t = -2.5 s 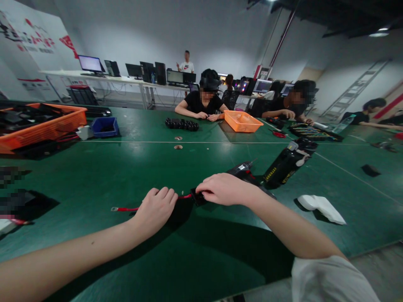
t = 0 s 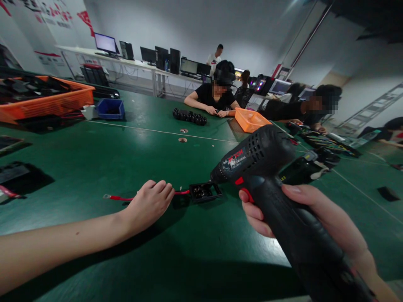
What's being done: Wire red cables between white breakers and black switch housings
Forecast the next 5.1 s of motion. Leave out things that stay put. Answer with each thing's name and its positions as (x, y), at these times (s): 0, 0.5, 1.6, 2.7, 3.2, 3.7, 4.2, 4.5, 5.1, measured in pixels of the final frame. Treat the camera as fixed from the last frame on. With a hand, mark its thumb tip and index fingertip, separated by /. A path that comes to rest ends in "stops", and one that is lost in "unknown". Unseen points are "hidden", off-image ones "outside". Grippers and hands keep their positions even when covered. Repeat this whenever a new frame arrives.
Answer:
black and red cordless drill: hidden (256, 193) (249, 196) (247, 198) (247, 200) stops

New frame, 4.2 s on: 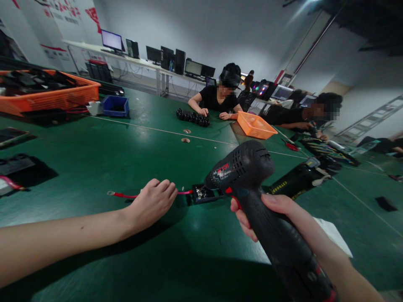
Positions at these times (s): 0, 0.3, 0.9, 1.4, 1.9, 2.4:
black and red cordless drill: (253, 201) (253, 202) (254, 203) (254, 185) (244, 179) (241, 177)
right hand: (255, 189)/(234, 208) (255, 189)/(233, 205) (260, 194)/(235, 209) (245, 190)/(245, 185) (239, 184)/(248, 185) (234, 183)/(240, 178)

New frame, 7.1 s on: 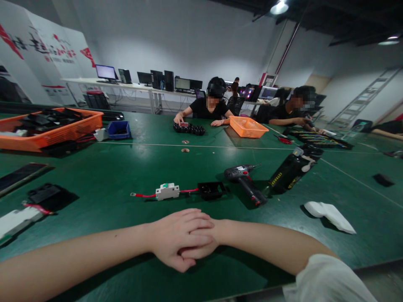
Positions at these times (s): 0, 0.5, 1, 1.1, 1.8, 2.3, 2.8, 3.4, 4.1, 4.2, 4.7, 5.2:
black housing and white breaker wired with red cables: (206, 190) (206, 190) (206, 190) (206, 190) (209, 191) (210, 190) (211, 189) (212, 187) (197, 171) (187, 165) (133, 159) (133, 158)
left hand: (192, 265)/(212, 243) (192, 265)/(212, 243) (193, 231)/(211, 215) (191, 209)/(208, 197) (184, 194)/(203, 187) (189, 193)/(203, 187) (199, 199)/(202, 187) (201, 195)/(201, 185) (187, 179)/(187, 174) (179, 174)/(175, 171) (131, 161)/(123, 166) (138, 157)/(125, 156)

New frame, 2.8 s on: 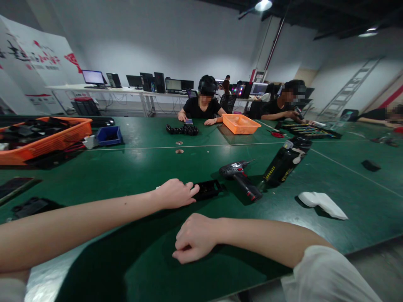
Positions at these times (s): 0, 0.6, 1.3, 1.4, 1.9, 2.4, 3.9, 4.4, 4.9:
black housing and white breaker wired with red cables: (205, 189) (206, 186) (190, 171) (180, 166) (125, 164) (124, 163) (119, 154) (127, 157) (123, 159)
black switch housing: (33, 207) (33, 207) (33, 207) (33, 207) (33, 207) (33, 207) hidden (21, 182) (185, 189)
left hand: (194, 200)/(198, 187) (196, 196)/(197, 185) (182, 181)/(181, 176) (174, 176)/(170, 173) (123, 167)/(115, 172) (130, 162)/(117, 162) (123, 169)/(127, 156) (127, 171)/(132, 156) (128, 169)/(125, 153)

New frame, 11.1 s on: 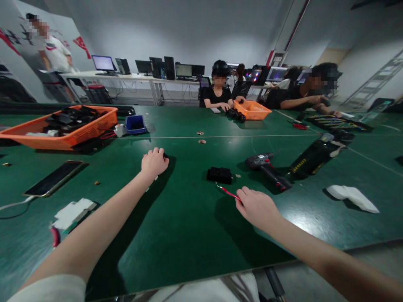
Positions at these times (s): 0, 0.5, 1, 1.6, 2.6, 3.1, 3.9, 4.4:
white circuit breaker: (74, 214) (74, 214) (71, 218) (178, 193) (224, 195) stops
short red cable with lugs: (55, 236) (55, 236) (55, 236) (55, 236) (55, 236) (125, 220) (197, 204) (207, 202)
right hand: (238, 199)/(239, 201) (109, 204)/(113, 199) (79, 215)/(75, 207) (176, 203)/(179, 183) (81, 225)/(100, 215) unknown

